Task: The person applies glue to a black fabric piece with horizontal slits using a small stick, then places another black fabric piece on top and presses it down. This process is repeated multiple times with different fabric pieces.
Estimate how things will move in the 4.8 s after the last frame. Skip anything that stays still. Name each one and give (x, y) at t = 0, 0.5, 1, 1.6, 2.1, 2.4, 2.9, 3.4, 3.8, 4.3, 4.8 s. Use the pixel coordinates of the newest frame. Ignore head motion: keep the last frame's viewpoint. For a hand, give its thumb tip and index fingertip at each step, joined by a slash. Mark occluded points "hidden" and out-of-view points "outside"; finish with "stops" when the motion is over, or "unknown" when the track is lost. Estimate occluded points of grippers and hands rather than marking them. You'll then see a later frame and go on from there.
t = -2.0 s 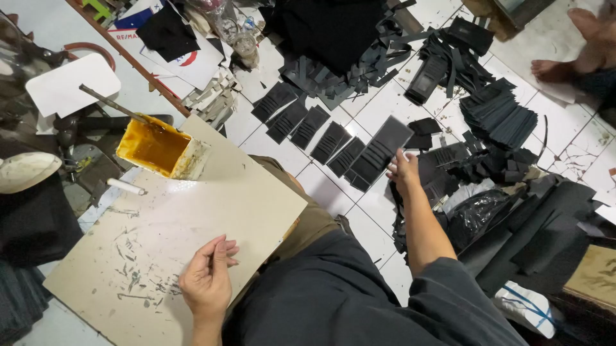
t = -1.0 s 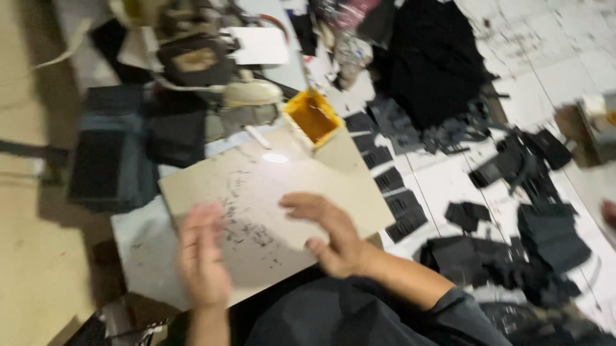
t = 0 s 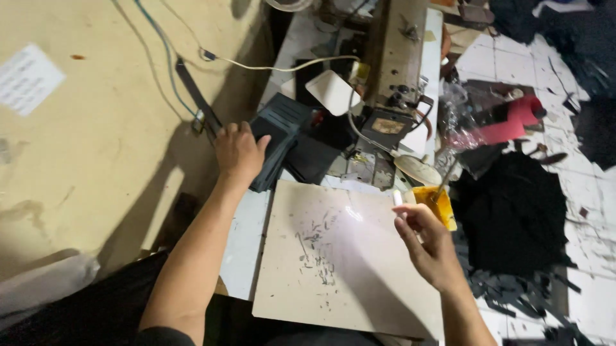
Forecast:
small white glue stick: (398, 201) (444, 202) (437, 201) (444, 213) (495, 260) (454, 217) (343, 226) (342, 232) (344, 249) (343, 256) (343, 264)
dark fabric panel with slits: (269, 128) (266, 143) (326, 259) (329, 253) (332, 249) (330, 255) (333, 249) stops
left hand: (264, 138)/(245, 133) (263, 162)/(256, 153) (311, 246)/(311, 239) (314, 240)/(311, 229) (319, 241)/(317, 226) (314, 246)/(312, 233) (321, 238)/(318, 227) stops
right hand: (397, 228)/(393, 211) (451, 209)/(453, 195) (435, 202)/(438, 192) (450, 210)/(450, 198) (502, 259)/(497, 254) (461, 217)/(460, 205) (352, 227)/(347, 218) (347, 234)/(343, 227) (349, 250)/(342, 244) (351, 252)/(345, 246) (352, 263)/(344, 257)

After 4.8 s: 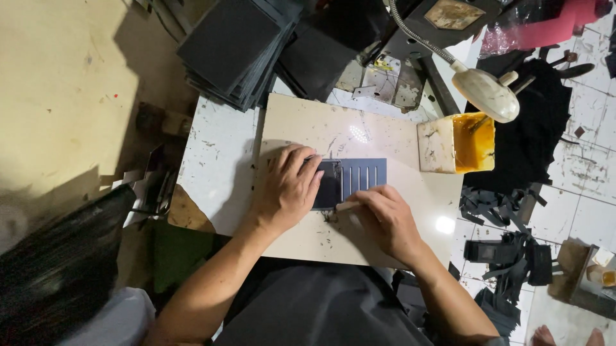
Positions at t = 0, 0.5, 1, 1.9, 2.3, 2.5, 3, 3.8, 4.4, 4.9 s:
small white glue stick: (349, 204) (350, 193) (349, 182) (486, 151) (491, 157) (480, 198) (377, 170) (388, 194) (325, 168) (333, 200)
dark fabric panel with slits: (336, 184) (336, 183) (339, 182) (334, 173) (327, 180) (334, 178) (334, 175) (333, 169) stops
left hand: (323, 170)/(321, 157) (323, 169)/(323, 154) (324, 169)/(324, 155) (318, 195)/(306, 166) (310, 207)/(303, 171) (320, 210)/(309, 176) (329, 233)/(317, 183) (308, 171)/(299, 136) (307, 144)/(314, 114) (304, 145)/(315, 112)
right hand: (359, 202)/(351, 196) (359, 189)/(351, 183) (354, 181)/(348, 173) (480, 154)/(484, 142) (494, 156)/(494, 142) (484, 191)/(479, 180) (377, 169)/(373, 162) (387, 192)/(384, 186) (333, 168)/(327, 161) (345, 198)/(337, 192)

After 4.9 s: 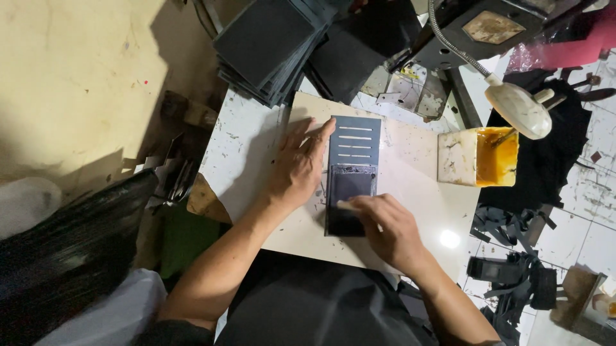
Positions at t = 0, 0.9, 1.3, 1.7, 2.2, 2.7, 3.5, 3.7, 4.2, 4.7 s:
small white glue stick: (349, 205) (418, 143) stops
dark fabric panel with slits: (352, 176) (388, 219) stops
plain black fabric piece: hidden (370, 65) (369, 75) (396, 147) (382, 163) (392, 158) (438, 160) (439, 220) (356, 235) (357, 227)
plain black fabric piece: hidden hidden hidden hidden hidden (377, 131) (384, 84) (370, 70) (367, 61) (367, 61)
left hand: (319, 148)/(334, 117) (347, 76)/(355, 52) (358, 74)/(359, 60) (377, 192)/(384, 170) (376, 165)/(354, 173) (388, 144)/(389, 104) (368, 47)/(365, 25) (365, 21)/outside (341, 236)/(331, 244) (342, 198)/(328, 206)
right hand: (357, 205)/(350, 197) (399, 180)/(410, 157) (407, 181)/(412, 162) (401, 146)/(393, 137) (397, 154)/(390, 170) (402, 153)/(402, 171) (447, 152)/(449, 163) (451, 230)/(455, 216) (372, 246)/(369, 242) (377, 210)/(384, 211)

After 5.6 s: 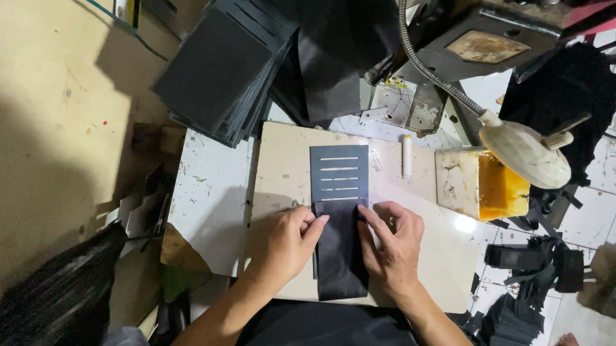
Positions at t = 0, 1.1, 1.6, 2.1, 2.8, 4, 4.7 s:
dark fabric panel with slits: (340, 188) (340, 188) (340, 188) (340, 188) (340, 188) (340, 188) (337, 176)
plain black fabric piece: (341, 249) (343, 253) (345, 253) (346, 254) (347, 256) (332, 244) (340, 265)
left hand: (322, 219)/(309, 233) (331, 254)/(327, 224) (335, 256)/(329, 223) (338, 256)/(331, 221) (341, 251)/(336, 220) (348, 291)/(361, 269) (308, 243)/(300, 213)
right hand: (361, 227)/(361, 207) (367, 208)/(398, 173) (367, 207)/(398, 174) (365, 207)/(402, 172) (360, 202)/(393, 165) (338, 176)/(358, 134) (341, 231)/(348, 169)

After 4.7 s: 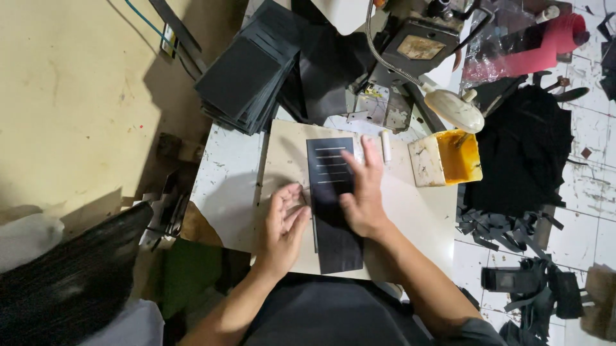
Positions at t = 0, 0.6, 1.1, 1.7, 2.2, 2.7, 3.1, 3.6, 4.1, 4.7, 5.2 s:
small white glue stick: (386, 146) (375, 145) (412, 162) (448, 156) (460, 163) (370, 182) (349, 170) (351, 192) (352, 198) (351, 194) (350, 206)
dark fabric panel with slits: (331, 178) (333, 181) (354, 187) (334, 202) (336, 198) (339, 195) stops
plain black fabric piece: (338, 229) (335, 231) (336, 236) (291, 209) (288, 204) stops
left hand: (310, 209)/(302, 186) (327, 195)/(308, 164) (342, 208)/(340, 172) (326, 188)/(334, 166) (317, 201)/(316, 172) (323, 202)/(320, 170) stops
right hand: (337, 196)/(340, 150) (366, 181)/(368, 158) (410, 166)/(414, 155) (454, 155)/(457, 148) (473, 159)/(468, 152) (375, 186)/(373, 176) (354, 169)/(351, 161) (356, 189)/(349, 182) (358, 194)/(350, 187) (358, 200)/(350, 191) (354, 210)/(347, 200)

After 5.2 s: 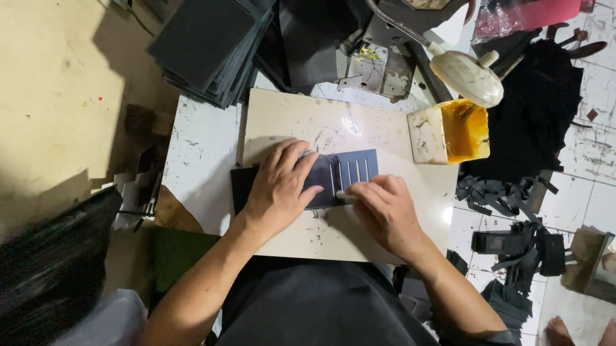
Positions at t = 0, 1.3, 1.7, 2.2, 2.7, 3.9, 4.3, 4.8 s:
small white glue stick: (348, 195) (467, 141) (475, 163) (372, 164) (371, 179) (323, 163) (328, 206) (397, 152)
dark fabric panel with slits: (336, 179) (340, 156) (329, 158) (332, 157) (333, 155) (333, 143) (337, 155) (334, 153)
plain black fabric piece: (281, 188) (332, 212) (330, 216) (333, 207) (334, 203) (335, 212) stops
left hand: (320, 189)/(316, 155) (323, 179)/(303, 132) (317, 198)/(309, 161) (336, 254)/(340, 224) (336, 248)/(337, 221) (311, 139)/(310, 126) (311, 135)/(311, 123) (317, 192)/(324, 169)
right hand: (352, 200)/(345, 190) (472, 140)/(474, 133) (484, 162)/(478, 155) (380, 167)/(377, 155) (378, 181)/(373, 173) (327, 164)/(325, 155) (330, 205)/(328, 197) (401, 174)/(398, 158)

